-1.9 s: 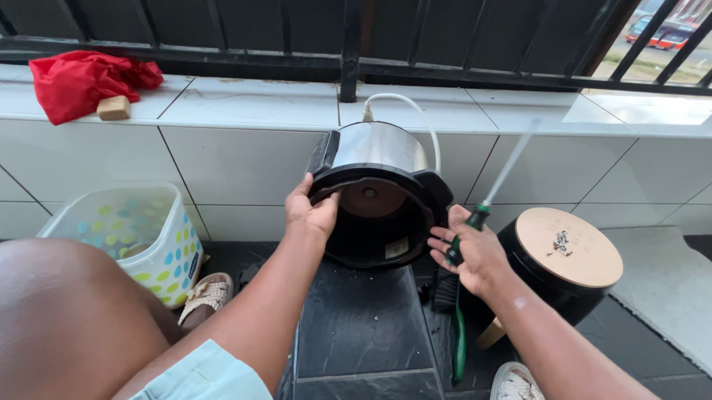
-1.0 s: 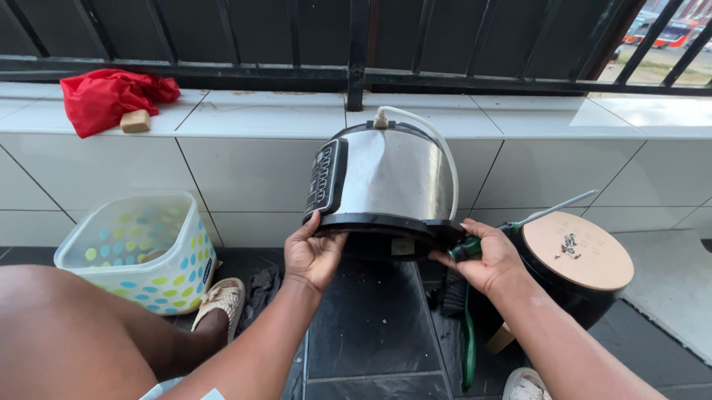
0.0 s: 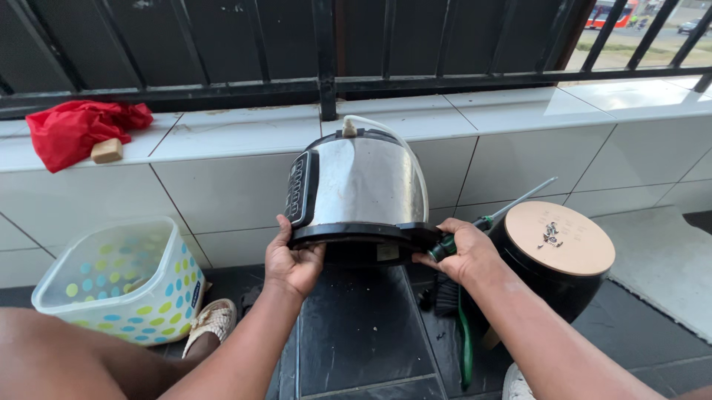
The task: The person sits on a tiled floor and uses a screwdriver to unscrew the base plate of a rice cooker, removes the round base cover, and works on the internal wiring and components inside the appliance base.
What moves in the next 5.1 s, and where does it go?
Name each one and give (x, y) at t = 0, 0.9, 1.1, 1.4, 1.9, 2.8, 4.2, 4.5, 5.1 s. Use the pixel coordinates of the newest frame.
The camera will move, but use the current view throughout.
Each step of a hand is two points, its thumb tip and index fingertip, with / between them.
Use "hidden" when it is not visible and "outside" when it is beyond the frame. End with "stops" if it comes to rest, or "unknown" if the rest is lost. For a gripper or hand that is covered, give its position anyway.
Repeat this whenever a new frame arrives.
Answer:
silver and black rice cooker: (360, 196) (360, 193) (359, 192) (357, 193) (356, 192) (345, 196) (348, 207) (351, 208) (353, 237)
green and black screwdriver: (485, 223) (484, 217) (483, 215) (482, 212) (476, 206) (466, 211) (458, 227) (460, 229) (447, 243)
left hand: (279, 217)/(296, 214) (279, 217)/(297, 214) (278, 218)/(296, 215) (276, 221)/(298, 218) (274, 222)/(296, 217) (270, 239)/(295, 236) (275, 246)/(303, 250) (278, 246)/(305, 248) (273, 266)/(285, 261)
right hand: (441, 225)/(437, 229) (441, 220)/(436, 223) (441, 219)/(437, 222) (438, 215)/(434, 218) (435, 211)/(431, 214) (424, 219)/(428, 218) (424, 235)/(423, 236) (425, 239)/(426, 240) (420, 268)/(423, 262)

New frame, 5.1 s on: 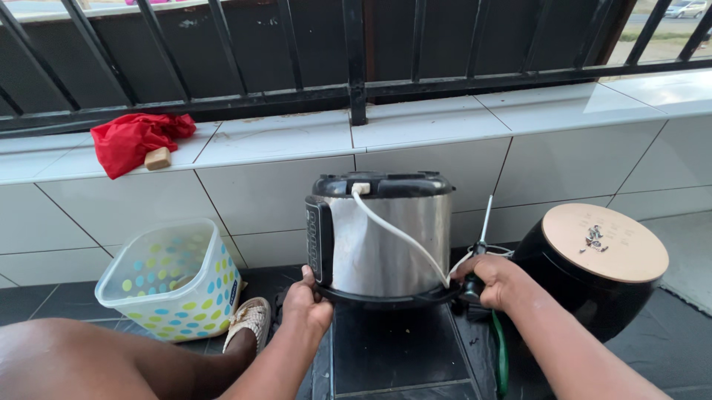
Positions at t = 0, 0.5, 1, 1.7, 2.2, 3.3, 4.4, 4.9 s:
silver and black rice cooker: (382, 240) (382, 253) (381, 247) (385, 254) (394, 245) stops
green and black screwdriver: (481, 248) (469, 262) (466, 262) (465, 266) (507, 206) (446, 142) (374, 141) (348, 141)
left hand: (303, 269)/(315, 264) (312, 286)/(321, 280) (310, 277)/(318, 275) (300, 273)/(307, 277) (319, 175)/(314, 190) (375, 179)/(362, 170) (340, 222)/(339, 209) (352, 183)/(357, 181)
right hand: (452, 273)/(455, 267) (447, 293)/(446, 285) (442, 289)/(444, 280) (450, 292)/(450, 284) (496, 233)/(500, 233) (473, 96)/(479, 108) (382, 104)/(391, 105) (343, 107)/(355, 112)

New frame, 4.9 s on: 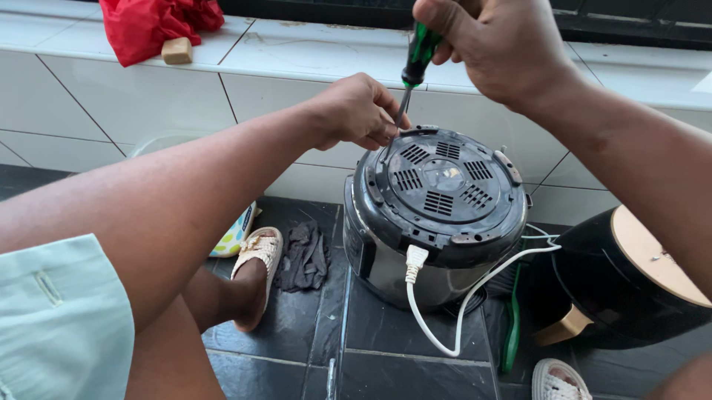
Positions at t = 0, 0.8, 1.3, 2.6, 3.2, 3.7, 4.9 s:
green and black screwdriver: (414, 73) (401, 64) (391, 74) (398, 62) (407, 68) (420, 62) (412, 71)
left hand: (398, 131)/(404, 129) (391, 137)/(398, 134) (396, 98)/(401, 81) (411, 43)/(409, 13) (435, 64)/(413, 38) (444, 50)/(418, 21) (445, 46)/outside
right hand: (424, 18)/(432, 31) (395, 12)/outside (373, 13)/outside outside outside outside outside

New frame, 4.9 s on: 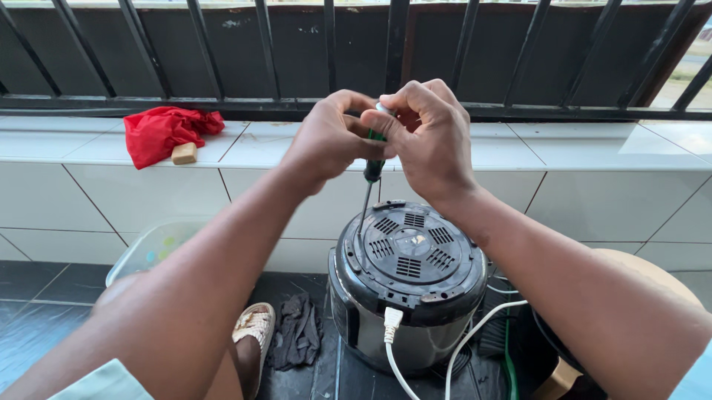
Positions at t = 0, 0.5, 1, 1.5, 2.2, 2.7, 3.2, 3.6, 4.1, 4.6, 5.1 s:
green and black screwdriver: (373, 171) (371, 169) (373, 171) (379, 167) (379, 168) (385, 163) (378, 167) (386, 166) (382, 166) (377, 178) (393, 172)
left hand: (394, 153)/(377, 113) (386, 140)/(389, 110) (400, 151)/(400, 133) (394, 156)/(393, 138) (389, 163)/(382, 142) (401, 187)/(380, 168) (400, 190)/(388, 175) (395, 182)/(388, 160) (404, 179)/(379, 166) (404, 178)/(386, 152) (357, 222)/(358, 215)
right hand: (367, 117)/(381, 107) (368, 119)/(375, 104) (368, 119)/(388, 105) (382, 113)/(387, 97) (381, 122)/(388, 103) (393, 127)/(395, 102) (378, 128)/(382, 103) (387, 117)/(405, 107) (395, 125)/(388, 109) (390, 121)/(381, 107) (413, 138)/(421, 108)

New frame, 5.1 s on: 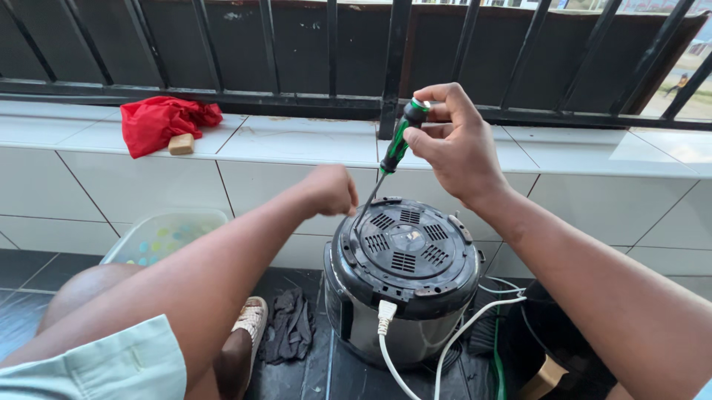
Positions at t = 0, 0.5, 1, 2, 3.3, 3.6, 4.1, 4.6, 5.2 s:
green and black screwdriver: (389, 163) (405, 165) (432, 164) (436, 170) (431, 165) (421, 176) (408, 171) (396, 166) (391, 166)
left hand: (351, 214)/(353, 207) (353, 230)/(349, 228) (356, 226)/(345, 224) (360, 235)/(348, 229) (351, 223)/(351, 218) (359, 232)/(357, 220) (350, 234)/(357, 233) stops
right hand: (410, 130)/(418, 102) (433, 134)/(442, 102) (462, 130)/(479, 100) (468, 132)/(481, 101) (461, 128)/(469, 104) (432, 143)/(442, 125) (408, 146)/(430, 125) (395, 137)/(418, 114) (384, 141)/(408, 114)

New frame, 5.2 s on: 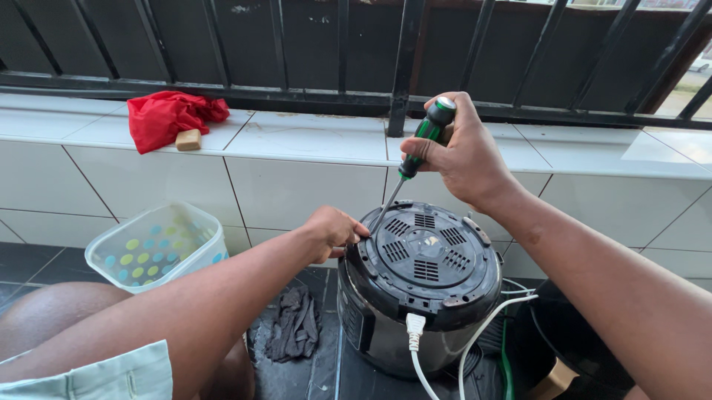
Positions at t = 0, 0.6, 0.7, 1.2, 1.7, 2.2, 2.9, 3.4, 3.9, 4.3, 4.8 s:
green and black screwdriver: (409, 167) (392, 159) (386, 156) (395, 153) (383, 160) (378, 163) (391, 177) (391, 180) (395, 175) (430, 173) (452, 183)
right hand: (403, 141)/(427, 112) (382, 137)/(402, 81) (376, 136)/(387, 82) (392, 100)/(404, 80) (362, 96)/(382, 93) (362, 101)/(389, 104) (401, 105)/(407, 114) (401, 115)/(414, 117) (418, 107)/(422, 94) (457, 127)/(470, 106) (488, 142)/(501, 130)

